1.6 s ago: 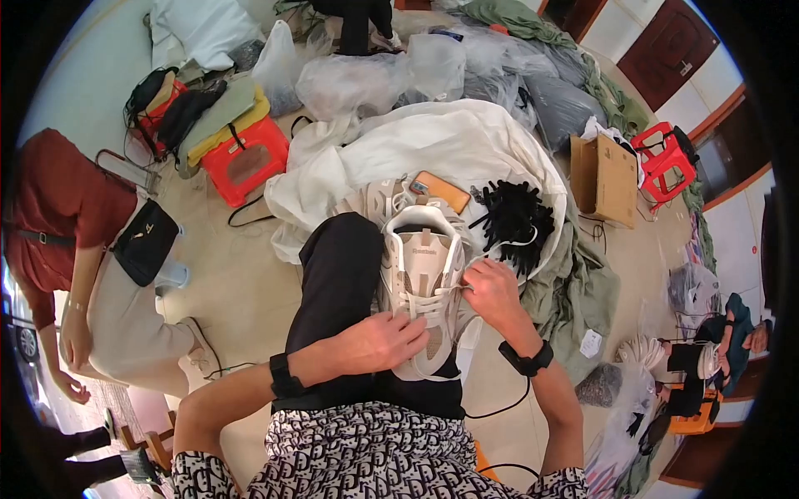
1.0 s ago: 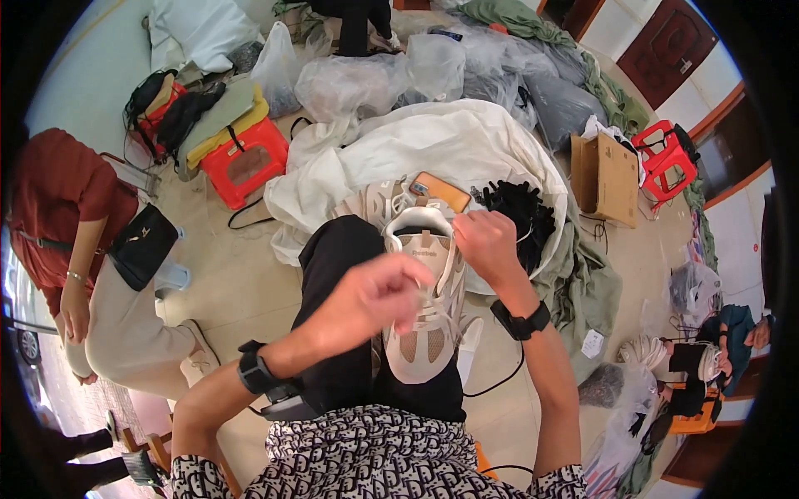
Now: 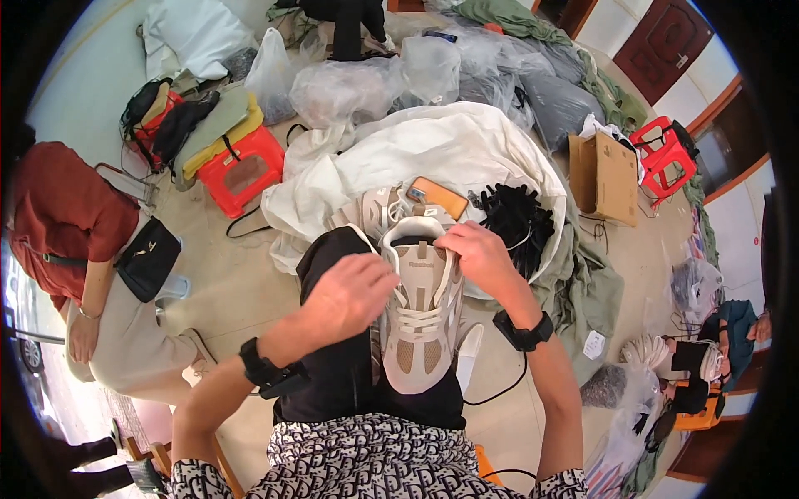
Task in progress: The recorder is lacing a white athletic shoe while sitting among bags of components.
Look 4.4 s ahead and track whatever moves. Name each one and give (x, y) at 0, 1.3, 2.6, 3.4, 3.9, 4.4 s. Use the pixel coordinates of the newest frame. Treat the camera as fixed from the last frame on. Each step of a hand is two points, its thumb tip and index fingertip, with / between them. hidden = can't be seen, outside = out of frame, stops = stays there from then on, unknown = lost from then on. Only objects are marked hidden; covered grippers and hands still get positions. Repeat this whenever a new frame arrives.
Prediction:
white shoelace: (409, 302) (414, 320) (425, 395) (431, 388) (411, 394) (438, 390)
left hand: (381, 298)/(393, 281) (381, 307)/(400, 289) (409, 411)/(407, 408) (431, 469)/(428, 463) (432, 356)/(418, 364) (430, 419)/(431, 415)
right hand: (455, 248)/(444, 244) (432, 315)/(423, 308) (438, 384)/(452, 382) (437, 355)/(439, 345) (408, 452)/(413, 446) (444, 383)/(436, 377)

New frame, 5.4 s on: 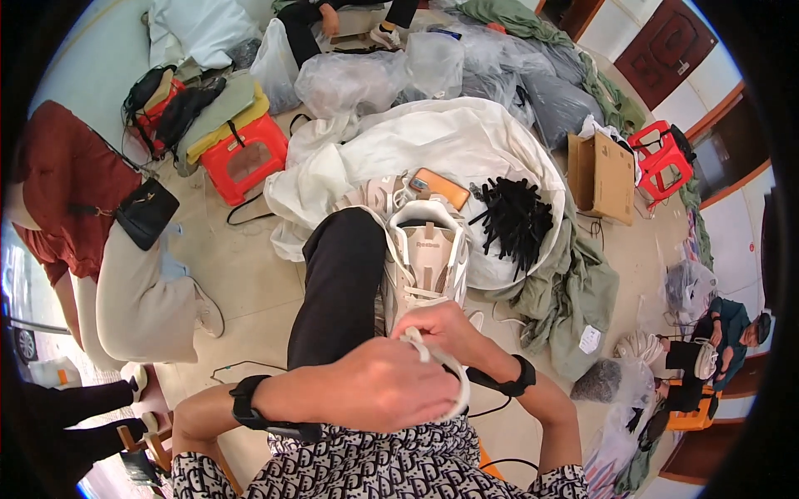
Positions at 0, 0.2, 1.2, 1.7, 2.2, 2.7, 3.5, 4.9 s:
white shoelace: (431, 352) (476, 306) (416, 260) (436, 283) (405, 283) (420, 280) (436, 286) (428, 325)
left hand: (437, 398)/(439, 390) (441, 334)/(450, 299) (353, 270)/(361, 262) (388, 290)/(396, 283) (388, 288)/(394, 282) (402, 294)/(408, 281) (422, 306)/(419, 299) (420, 322)/(424, 311)
right hand: (405, 341)/(400, 327) (483, 284)/(478, 284) (436, 261)/(435, 250) (475, 266)/(472, 248) (418, 294)/(407, 273) (433, 301)/(420, 276) (452, 309)/(438, 278) (434, 348)/(429, 345)

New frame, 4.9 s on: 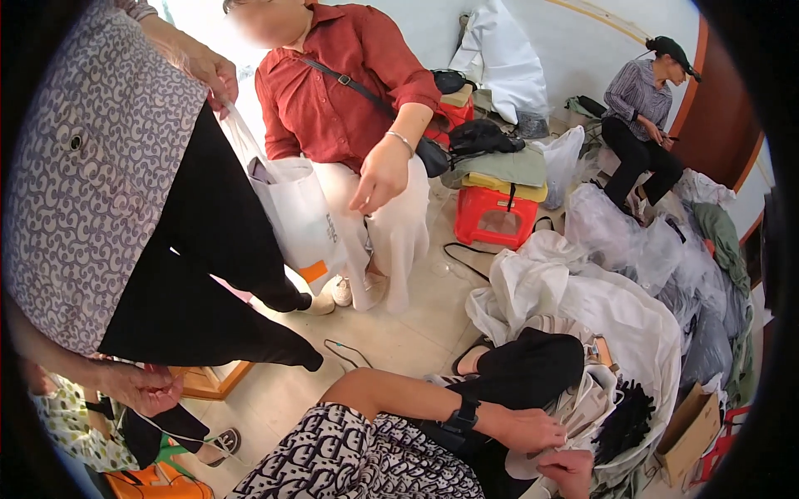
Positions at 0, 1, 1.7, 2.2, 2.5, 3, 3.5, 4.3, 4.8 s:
white shoelace: (549, 452) (553, 469) (558, 454) (533, 475) outside (512, 478) (519, 450) (530, 454) (601, 429)
left hand: (543, 445)/(552, 441) (541, 494)/(540, 486) (530, 451)/(536, 442) outside outside (520, 454)/(541, 450) (518, 421)/(525, 419) (540, 406)/(545, 405) (536, 411)/(545, 409)
right hand: (542, 467)/(542, 464) (540, 446)/(541, 440) outside/(538, 497) (527, 461)/(528, 450) (498, 478)/(497, 472) (496, 498)/(490, 493) (510, 481)/(510, 475) (547, 459)/(548, 451) (639, 420)/(645, 409)

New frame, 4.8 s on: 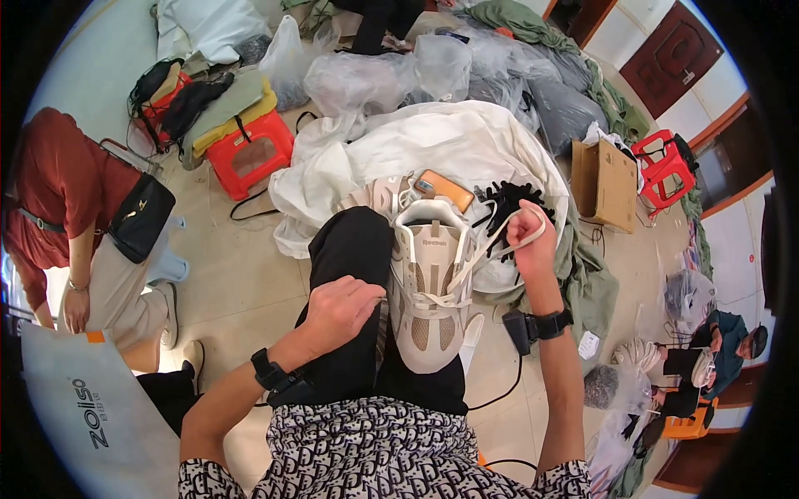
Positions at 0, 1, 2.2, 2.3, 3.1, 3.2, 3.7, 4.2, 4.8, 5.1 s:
white shoelace: (484, 253) (435, 298) (410, 296) (409, 295) (410, 295) (412, 293) (404, 297) (404, 300) (400, 299) (390, 305)
right hand: (520, 216)/(519, 201) (456, 302)/(445, 283) (423, 302)/(412, 292) (424, 302)/(413, 290) (437, 305)/(420, 293) (437, 306)/(421, 293) (422, 307)/(411, 291) (419, 318)/(412, 305) (415, 313)/(406, 299) (407, 312)/(399, 298)

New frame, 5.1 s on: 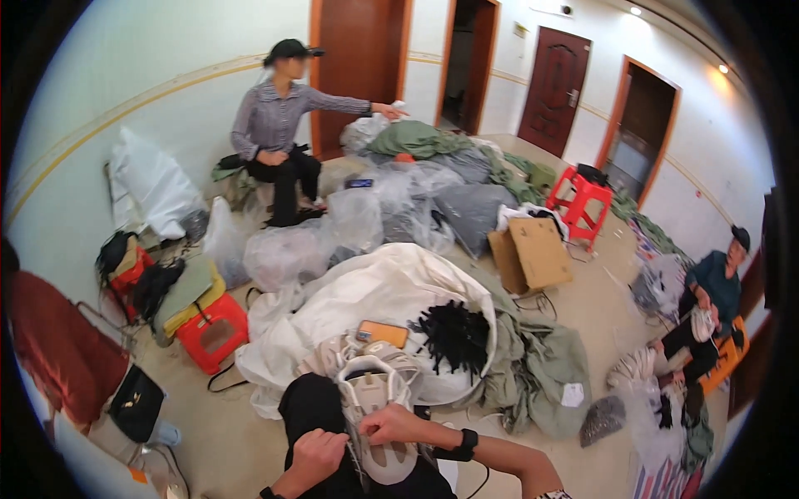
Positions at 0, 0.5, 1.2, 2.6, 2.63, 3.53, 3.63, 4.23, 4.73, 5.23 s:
white shoelace: (357, 439) (357, 435) (359, 433) (355, 438) (353, 439) (373, 435) (374, 440) (376, 431) (376, 433) (369, 436)
left hand: (343, 445)/(345, 442) (341, 444)/(344, 441) (343, 444)/(346, 442) (343, 446)/(348, 444) (343, 446)/(348, 443) (365, 451)/(366, 443) (370, 452)/(370, 441) (375, 443)/(372, 437) (372, 443)/(367, 440) (364, 452)/(359, 446)
right hand: (373, 441)/(364, 432) (371, 443)/(361, 436) (369, 444)/(359, 438) (368, 447)/(358, 441) (368, 447)/(358, 440) (384, 446)/(377, 442) (383, 446)/(377, 441) (383, 443)/(380, 438) (382, 443)/(379, 439) (380, 447)/(376, 444)

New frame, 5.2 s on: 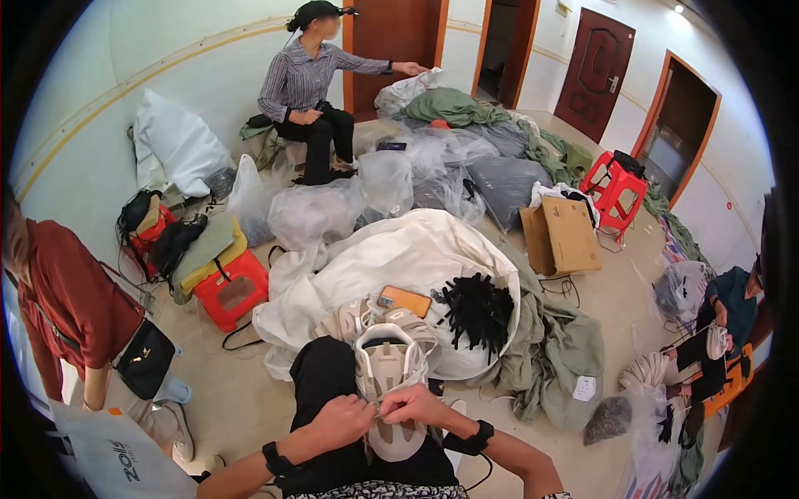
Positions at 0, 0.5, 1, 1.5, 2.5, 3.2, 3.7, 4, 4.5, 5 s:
white shoelace: (378, 408) (378, 402) (371, 405) (378, 415) (385, 420) (399, 433) (380, 434) (377, 439) (392, 455) (383, 466)
left hand: (371, 423)/(366, 417) (379, 423)/(372, 420) (389, 438)/(389, 432) (397, 444)/(402, 433) (382, 410)/(383, 424) (410, 478)/(403, 476) (378, 424)/(385, 436) (378, 421)/(384, 433) outside (349, 442)/(363, 455)
right hand: (388, 421)/(384, 417) (383, 403)/(377, 397) (367, 408)/(363, 403) (373, 417)/(368, 412) (382, 462)/(376, 459) (384, 428)/(376, 424) (383, 486)/(381, 484) (385, 482)/(381, 479) (371, 442)/(366, 436) (376, 474)/(370, 471)

